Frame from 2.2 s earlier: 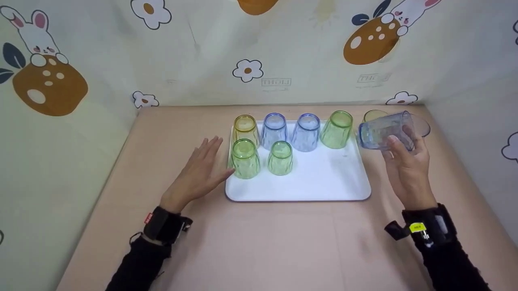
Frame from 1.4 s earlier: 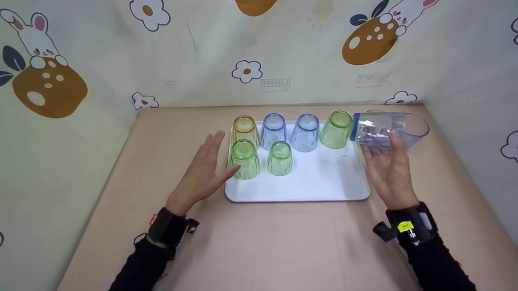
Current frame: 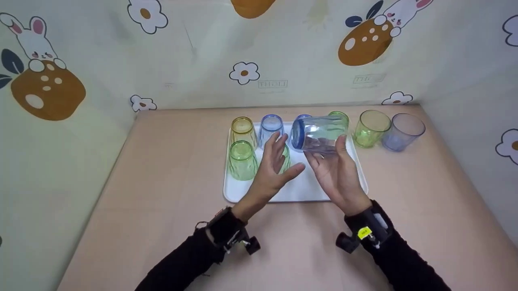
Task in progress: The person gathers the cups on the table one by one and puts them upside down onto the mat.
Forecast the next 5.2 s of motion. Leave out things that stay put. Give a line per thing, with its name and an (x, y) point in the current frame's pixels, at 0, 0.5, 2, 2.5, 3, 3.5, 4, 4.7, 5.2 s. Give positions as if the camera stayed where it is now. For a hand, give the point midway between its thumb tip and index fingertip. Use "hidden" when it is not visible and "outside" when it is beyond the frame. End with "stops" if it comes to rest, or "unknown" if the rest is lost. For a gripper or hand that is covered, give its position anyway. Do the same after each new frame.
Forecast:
blue faceted glass cup: (319, 134) (298, 142) (296, 138) (305, 146) (311, 147) (313, 149) (313, 152) (311, 154) (309, 155)
left hand: (286, 148) (286, 139) (289, 137) (305, 144) (309, 144) (312, 146) (310, 148) (310, 149) (315, 164)
right hand: (334, 129) (313, 137) (339, 142) (358, 143) (364, 141) (365, 141) (367, 141) (380, 144) (403, 140)

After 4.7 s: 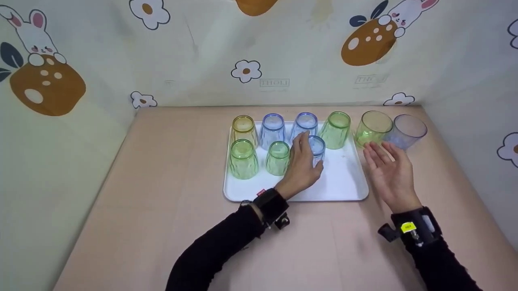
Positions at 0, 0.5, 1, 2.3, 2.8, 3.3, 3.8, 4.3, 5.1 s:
large pale blue glass cup: (405, 133) (405, 133) (405, 133) (405, 134) (409, 135) (424, 126) (425, 115) (417, 110) (368, 118)
left hand: (312, 149) (317, 164) (281, 166) unknown
right hand: (382, 145) (405, 142) (413, 143) (406, 132) (410, 134) (426, 127) (432, 119) (421, 113) (373, 117)

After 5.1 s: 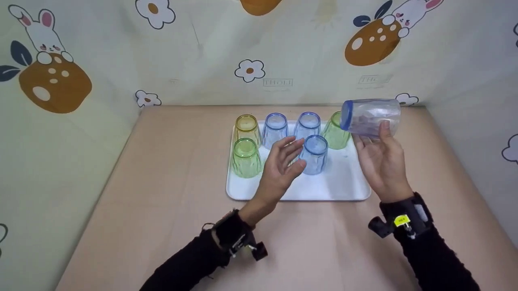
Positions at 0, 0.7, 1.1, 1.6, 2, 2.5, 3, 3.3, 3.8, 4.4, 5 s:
large pale blue glass cup: (371, 117) (329, 126) (320, 131) (321, 132) (317, 134) (320, 135) (345, 139) (354, 145) (351, 151) (348, 155) (346, 155)
left hand: (296, 151) (309, 131) (311, 126) (311, 125) (310, 126) (314, 127) (348, 133) (356, 140) (354, 147) stops
right hand: (376, 116) (337, 126) (325, 131) (325, 133) (331, 137) (368, 137) (396, 137) (403, 139) (401, 144) stops

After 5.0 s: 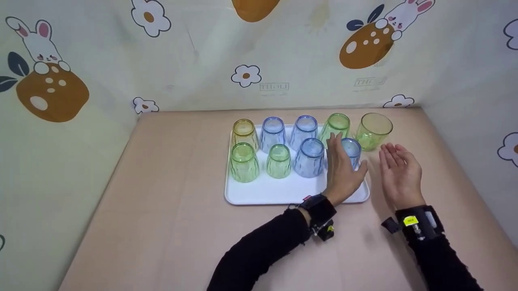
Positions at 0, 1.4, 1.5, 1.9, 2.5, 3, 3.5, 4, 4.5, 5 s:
large green glass cup: (373, 132) (373, 132) (373, 132) (374, 132) (376, 134) (382, 138) (392, 134) (410, 119) (430, 107) (428, 109)
left hand: (350, 149) (231, 170) (215, 166) (196, 161) (203, 158) (212, 158) (214, 160) (216, 160) (229, 161) (248, 166)
right hand: (394, 148) (383, 139) (382, 137) (376, 132) (375, 131) (384, 136) (393, 133) (412, 120) (435, 114) (436, 115)

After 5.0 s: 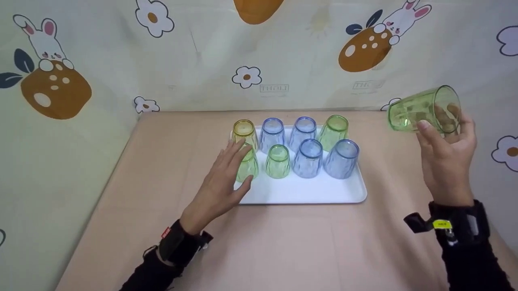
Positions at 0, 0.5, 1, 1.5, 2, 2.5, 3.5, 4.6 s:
large green glass cup: (423, 112) (402, 119) (378, 128) (360, 133) (351, 137) (338, 141) (324, 141) hidden
left hand: (248, 165) (275, 172) (303, 166) (318, 151) (321, 140) (322, 139) (319, 136) unknown
right hand: (432, 118) (412, 123) (386, 130) (366, 133) (361, 134) (351, 137) (339, 148) unknown

